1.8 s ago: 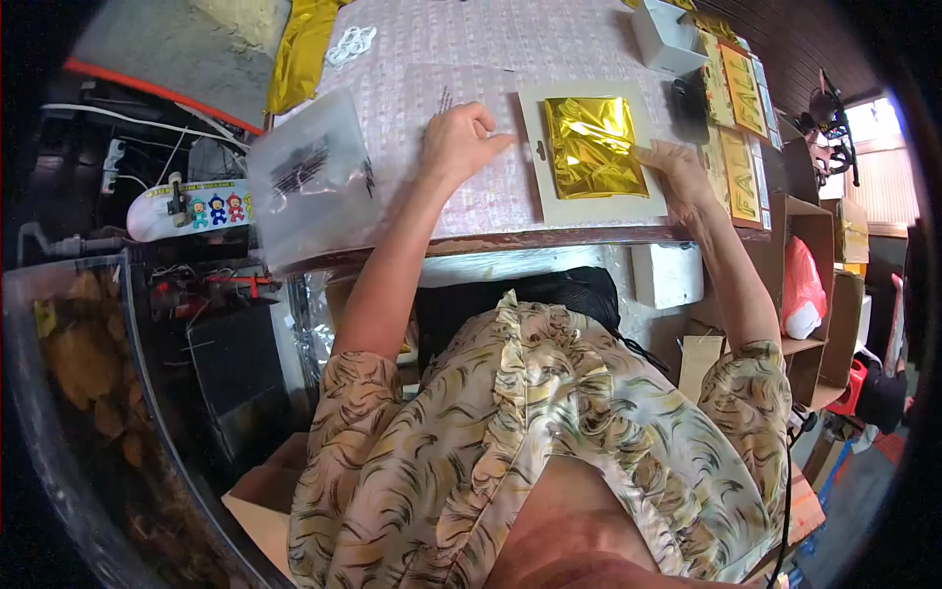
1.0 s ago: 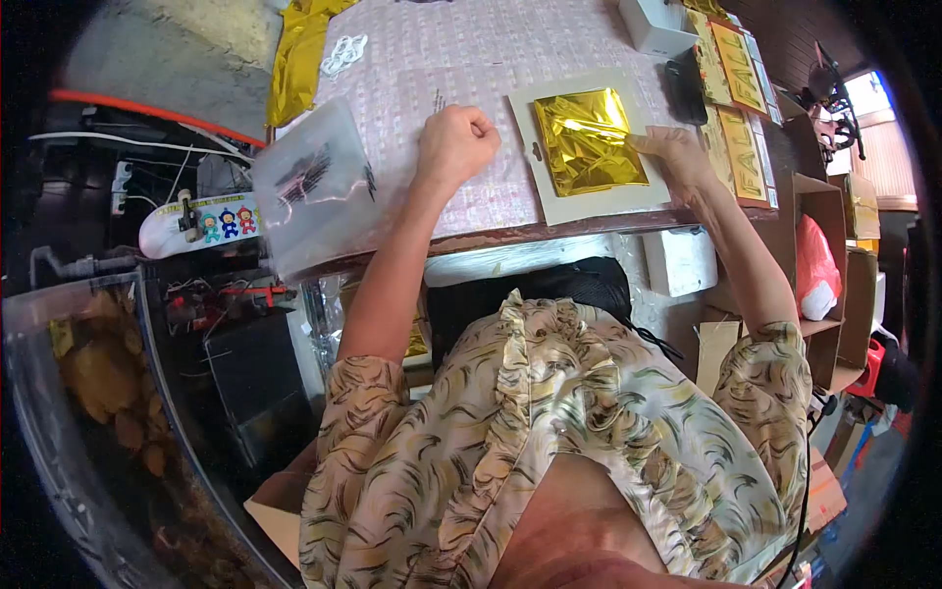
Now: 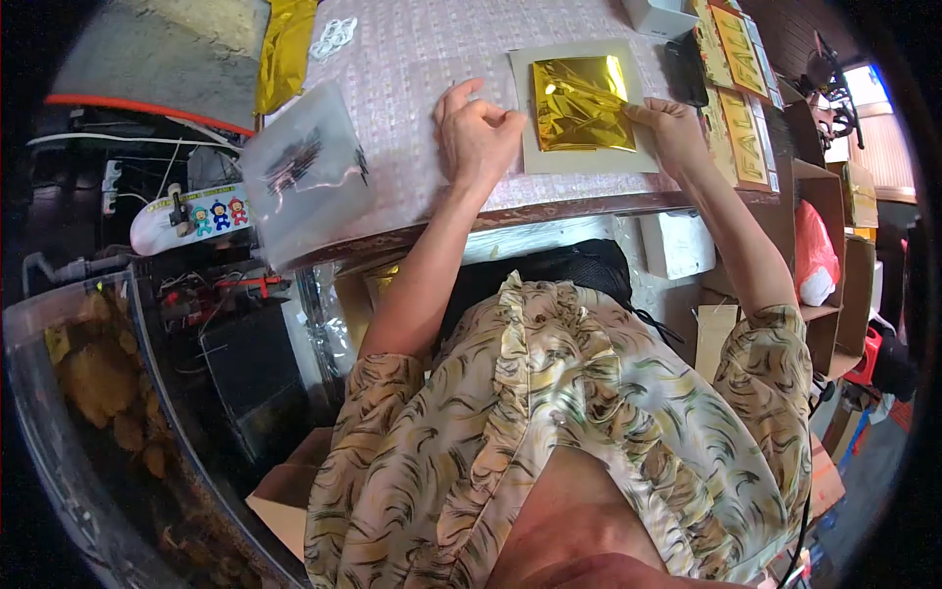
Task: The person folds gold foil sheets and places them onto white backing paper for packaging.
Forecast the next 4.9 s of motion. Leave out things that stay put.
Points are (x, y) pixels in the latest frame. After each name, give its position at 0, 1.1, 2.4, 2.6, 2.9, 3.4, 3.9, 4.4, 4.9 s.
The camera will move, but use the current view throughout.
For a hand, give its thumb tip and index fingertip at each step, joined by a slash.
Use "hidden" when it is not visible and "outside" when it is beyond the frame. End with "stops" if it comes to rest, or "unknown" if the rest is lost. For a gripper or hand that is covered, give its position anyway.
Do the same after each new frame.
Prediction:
folded gold foil on white backing card: (581, 105) (520, 87) (463, 130) (462, 129) (461, 135) (451, 136) (501, 110) (495, 130) (490, 146)
clear plastic bag with printed warning: (493, 113) (493, 94) (435, 132) (433, 134) (437, 140) (438, 140) (480, 113) (489, 129) (479, 148)
left hand: (515, 118)/(506, 126) (516, 121)/(504, 122) (474, 107)/(501, 84) (468, 104)/(496, 75) (475, 97)/(487, 71) (446, 108)/(468, 75) (371, 124)/(373, 96) (422, 160)/(405, 85) (401, 135)/(455, 100)
right hand: (624, 109)/(618, 110) (562, 91)/(563, 98) (523, 137)/(518, 129) (520, 134)/(512, 122) (518, 134)/(513, 128) (506, 135)/(502, 130) (562, 121)/(555, 105) (569, 131)/(563, 123) (554, 143)/(547, 134)

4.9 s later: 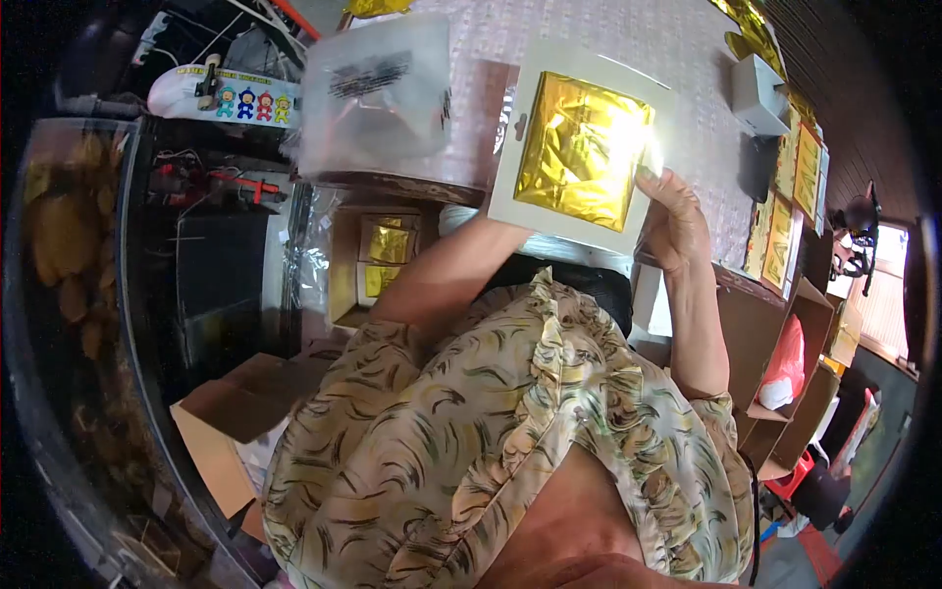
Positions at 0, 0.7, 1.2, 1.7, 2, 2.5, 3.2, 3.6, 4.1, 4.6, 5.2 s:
folded gold foil on white backing card: (583, 150) (589, 159) (592, 143) (590, 111) (585, 112) (585, 112) (587, 105) (580, 111) (581, 114) (581, 112) (581, 102)
clear plastic bag with printed warning: (578, 147) (592, 156) (596, 144) (593, 111) (588, 110) (588, 110) (590, 107) (583, 112) (584, 114) (585, 112) (584, 103)
left hand: (516, 99)/(585, 96) (507, 99)/(571, 103) (557, 112)/(558, 109) (584, 123)/(581, 66) (592, 147)/(588, 73) (588, 152)/(589, 75) (582, 110)/(572, 52) (585, 119)/(586, 59) (588, 123)/(584, 63) (582, 151)/(595, 77) (606, 144)/(610, 129)
right hand: (644, 177)/(638, 165) (648, 181)/(652, 179) (657, 138)/(666, 116) (603, 112)/(626, 68) (588, 118)/(618, 75) (588, 118)/(619, 75) (770, 118)/(773, 113) (772, 105)/(784, 100) (778, 95)/(779, 96) (776, 101)/(788, 106) (771, 116)/(767, 109)

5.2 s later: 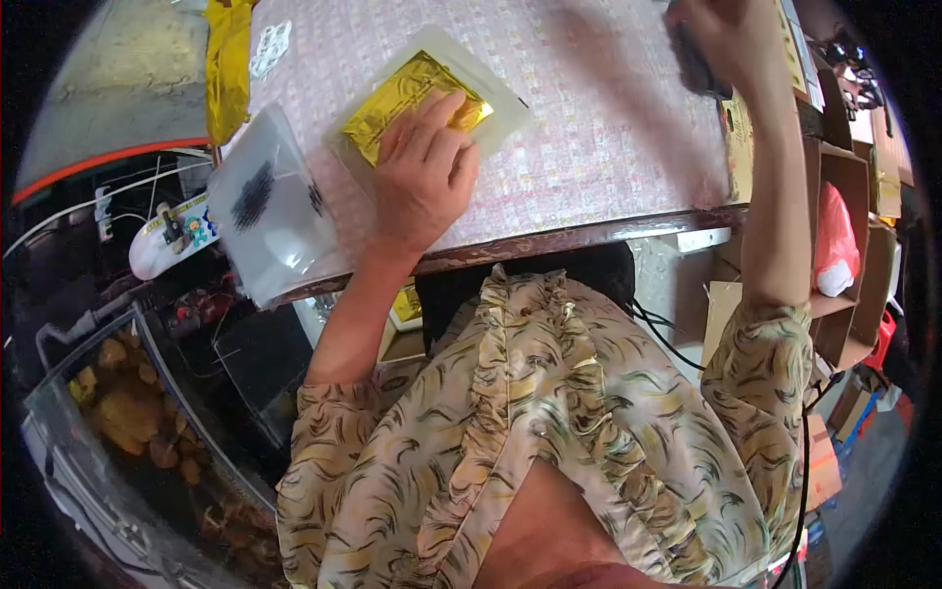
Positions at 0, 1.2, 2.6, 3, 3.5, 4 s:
left hand: (473, 150)/(461, 137) (472, 140)/(458, 127) (456, 121)/(468, 93) (456, 121)/(462, 91) unknown
right hand: outside (552, 148)/(556, 130) (540, 137)/(538, 118) (547, 133)/(545, 115) (551, 138)/(541, 112) (546, 132)/(534, 105)

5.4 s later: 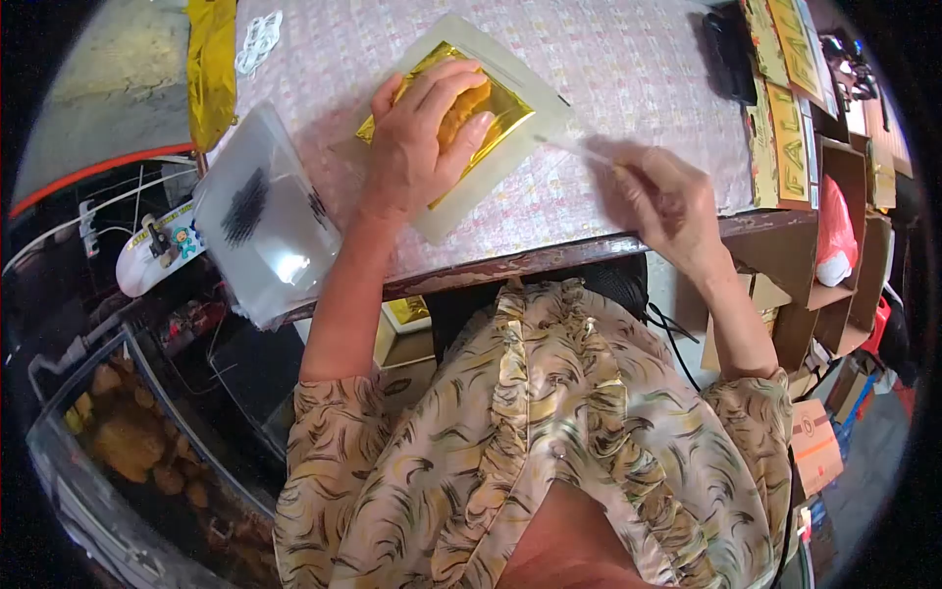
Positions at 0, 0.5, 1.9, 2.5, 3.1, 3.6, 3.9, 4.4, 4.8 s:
thin translucent plastic straw: (577, 150) (561, 118) (541, 107) (529, 96) hidden hidden hidden hidden (534, 102)
left hand: (485, 124)/(480, 84) (477, 119)/(484, 85) (492, 137)/(504, 101) (489, 132)/(475, 85) (477, 124)/(460, 74) (481, 125)/(458, 74) (482, 125)/(460, 74) (478, 119)/(467, 74) (482, 124)/(486, 99)
right hand: (625, 172)/(607, 151) (605, 154)/(599, 132) (587, 121)/(574, 101) (568, 125)/(574, 116) (556, 131)/(552, 106) (555, 134)/(551, 104) (554, 128)/(534, 94) (563, 137)/(558, 103) (584, 136)/(576, 114)

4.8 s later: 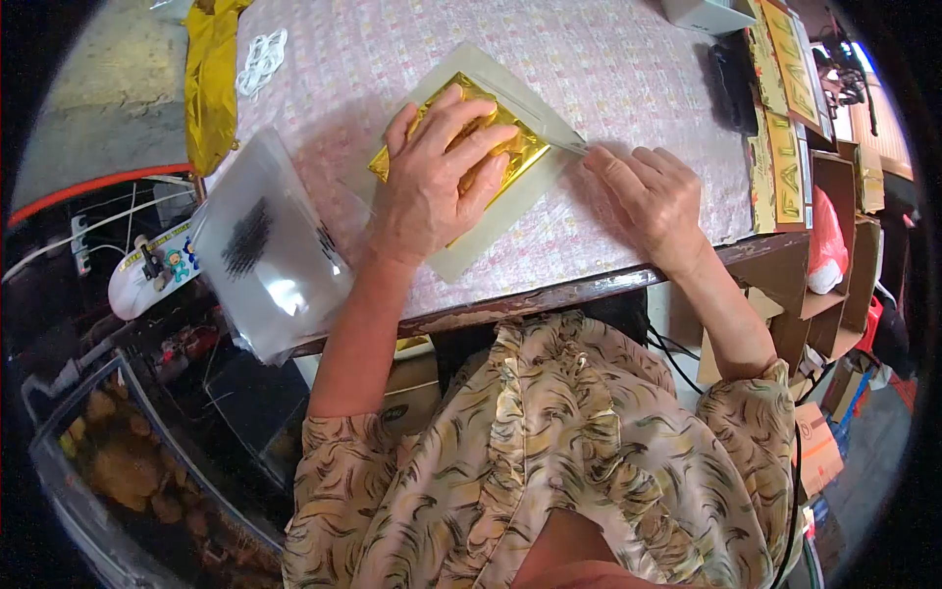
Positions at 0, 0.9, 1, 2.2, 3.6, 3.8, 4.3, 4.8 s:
folded gold foil on white backing card: (459, 155) (455, 160) (459, 159) (500, 162) (537, 161) (536, 165) (535, 176) (503, 204)
clear plastic bag with printed warning: (462, 153) (458, 159) (462, 158) (506, 162) (536, 158) (536, 161) (534, 168) (500, 194)
thin translucent plastic straw: (552, 140) (528, 186) (536, 184) hidden hidden hidden hidden hidden
left hand: (500, 161)/(505, 136) (509, 172)/(516, 135) (511, 170)/(518, 134) (442, 214)/(423, 207) (445, 122)/(423, 122) (430, 125)/(419, 123) (431, 172)/(437, 144) (365, 181)/(385, 138)
right hand: (599, 174)/(594, 153) (564, 189)/(571, 179) (571, 185)/(576, 176) (546, 137)/(528, 91) (622, 109)/(620, 74) (622, 85)/(618, 74) (618, 65)/(598, 59) (564, 59)/(550, 66)

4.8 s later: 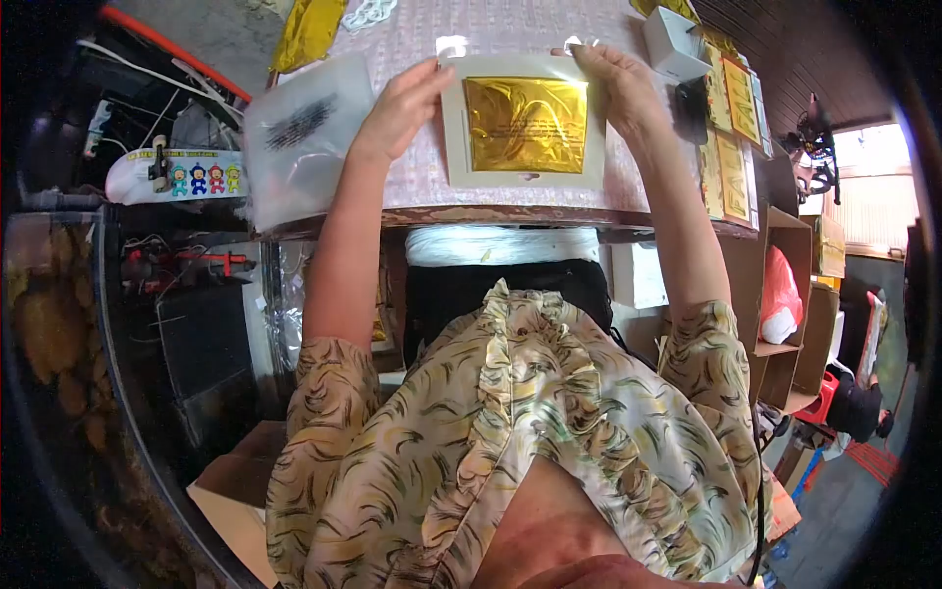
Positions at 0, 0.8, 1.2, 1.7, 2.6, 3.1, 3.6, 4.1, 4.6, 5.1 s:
folded gold foil on white backing card: (525, 125) (520, 125) (548, 131) (545, 79) (531, 88) (540, 111) (582, 139) (570, 135) (537, 117) (517, 129)
clear plastic bag with printed warning: (525, 118) (521, 117) (549, 122) (545, 76) (531, 85) (541, 102) (580, 130) (569, 125) (540, 109) (521, 126)
left hand: (451, 72)/(465, 64) (453, 35)/(475, 36) (508, 39)/(530, 40) outside (469, 10)/(492, 18) (478, 18)/(505, 28) (542, 38)/(567, 46) (565, 52)/(576, 57) (472, 24)/(497, 27) (469, 58)/(477, 60)
right hand: (580, 49)/(571, 53) (596, 54)/(583, 56) (601, 55)/(604, 30) (617, 23)/(615, 12) (597, 27)/(590, 38) (613, 46)/(606, 50) (577, 53)/(568, 24) (586, 47)/(586, 31) (821, 183)/(821, 161) (742, 322)/(736, 323)

